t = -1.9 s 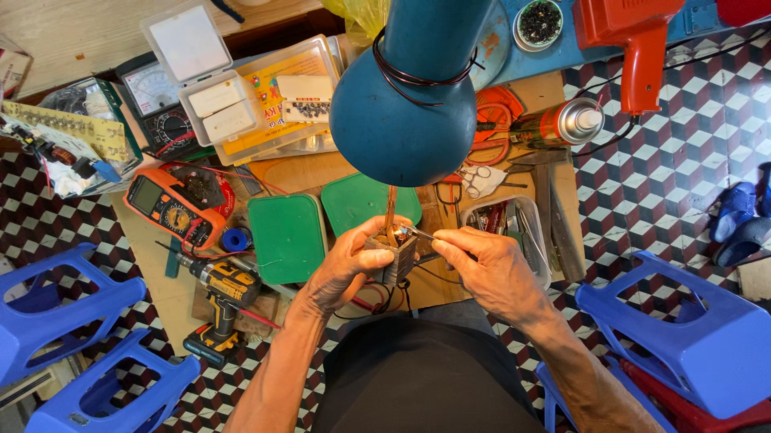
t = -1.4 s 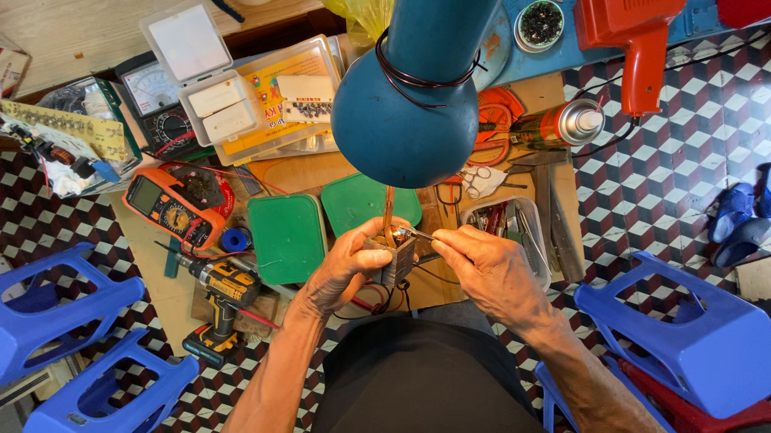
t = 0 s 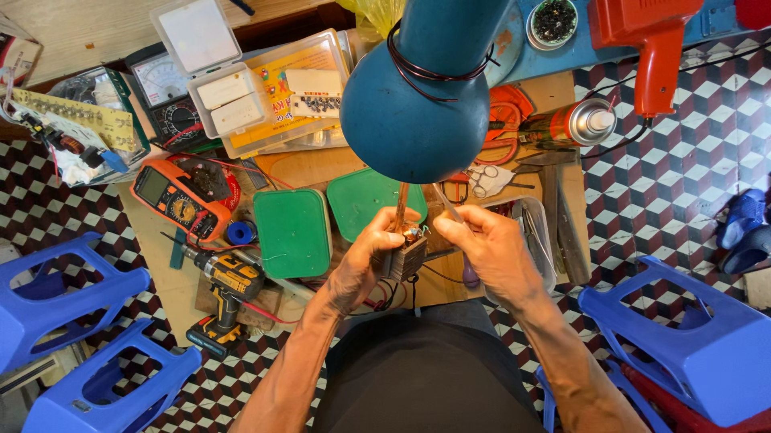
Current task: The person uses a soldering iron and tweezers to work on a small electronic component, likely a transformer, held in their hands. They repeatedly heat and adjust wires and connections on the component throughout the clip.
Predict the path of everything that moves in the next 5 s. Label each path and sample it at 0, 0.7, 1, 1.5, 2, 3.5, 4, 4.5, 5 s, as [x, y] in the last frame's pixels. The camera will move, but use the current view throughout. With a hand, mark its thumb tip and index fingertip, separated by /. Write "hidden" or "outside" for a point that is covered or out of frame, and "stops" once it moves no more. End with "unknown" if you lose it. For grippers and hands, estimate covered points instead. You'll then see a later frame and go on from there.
small transformer with copper leads: [407, 253] [407, 253] [408, 253] [409, 252] [409, 249] [410, 247] [413, 241] [417, 237] [416, 235]
metal tweezers: [457, 221] [445, 221] [447, 222] [449, 221] [452, 218] [432, 214] [440, 219] [450, 218] [456, 220]
left hand: [395, 234]/[417, 218] [403, 239]/[417, 214] [403, 240]/[416, 214] [407, 240]/[413, 215] [408, 241]/[416, 215] [413, 245]/[415, 218] [426, 257]/[416, 214] [437, 259]/[421, 214] [435, 259]/[419, 208]
right hand: [445, 221]/[435, 223] [431, 221]/[426, 230] [429, 224]/[425, 231] [427, 221]/[425, 227] [432, 221]/[427, 229] [427, 225]/[426, 221] [431, 225]/[438, 222] [436, 225]/[435, 219] [443, 228]/[436, 219]

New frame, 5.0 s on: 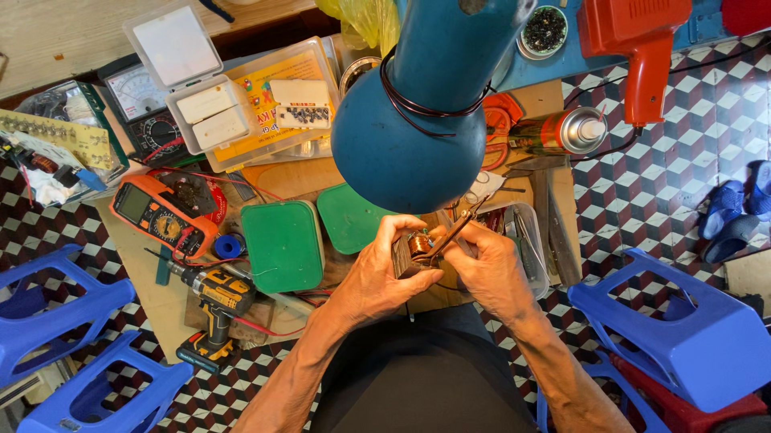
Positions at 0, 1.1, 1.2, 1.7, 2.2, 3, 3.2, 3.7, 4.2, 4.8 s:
small transformer with copper leads: [417, 250] [401, 251] [399, 252] [374, 250] [373, 256] [367, 252] stops
metal tweezers: [457, 233] [449, 241] [445, 241] [443, 235] [425, 243] [413, 239] stops
left hand: [438, 276]/[419, 223] [383, 233]/[402, 216] [380, 232]/[400, 218] [352, 218]/[382, 216] [353, 220]/[385, 220] [351, 220]/[379, 218] stops
right hand: [443, 242]/[437, 232] [435, 241]/[411, 224] [432, 242]/[409, 224] [446, 240]/[429, 230] [432, 249]/[425, 241] [419, 244]/[416, 233] [418, 245]/[415, 232] [418, 242]/[411, 232] stops

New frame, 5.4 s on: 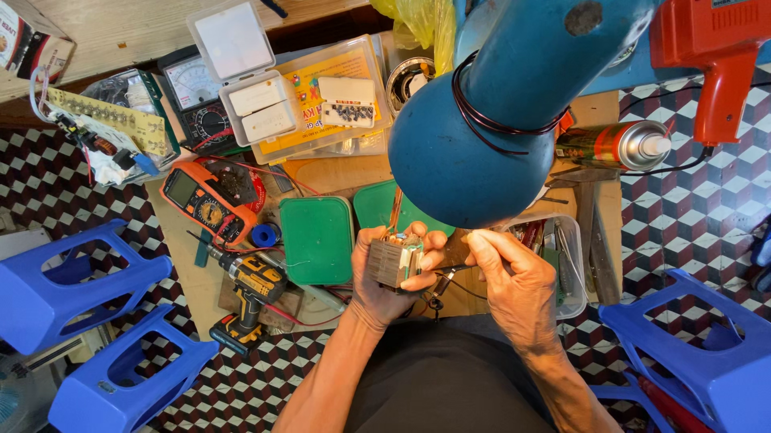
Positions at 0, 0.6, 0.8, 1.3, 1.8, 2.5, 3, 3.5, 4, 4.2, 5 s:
small transformer with copper leads: [393, 259] [411, 268] [419, 269] [434, 287] [461, 256] [490, 240] [491, 234] [484, 239] [487, 245] [487, 246] [457, 237]
metal tweezers: [475, 237] [465, 274] [465, 278] [473, 291] [515, 268] [519, 242] [519, 237] [507, 247] [493, 263] [493, 263] [521, 244]
left hand: [378, 226]/[417, 232] [391, 233]/[422, 234] [398, 238]/[427, 233] [418, 253]/[444, 248] [428, 255]/[432, 240] [462, 231]/[465, 216] [462, 228]/[464, 219] [460, 226]/[461, 203] [457, 233]/[456, 224] [457, 236]/[453, 218] [455, 247]/[454, 201]
right hand: [474, 241]/[468, 233] [431, 284]/[439, 254] [432, 285]/[434, 260] [453, 301]/[439, 276] [461, 277]/[481, 250] [469, 248]/[503, 233] [467, 245]/[501, 229] [464, 250]/[499, 224] [468, 255]/[502, 229] [466, 257]/[500, 232] [470, 252]/[476, 221]

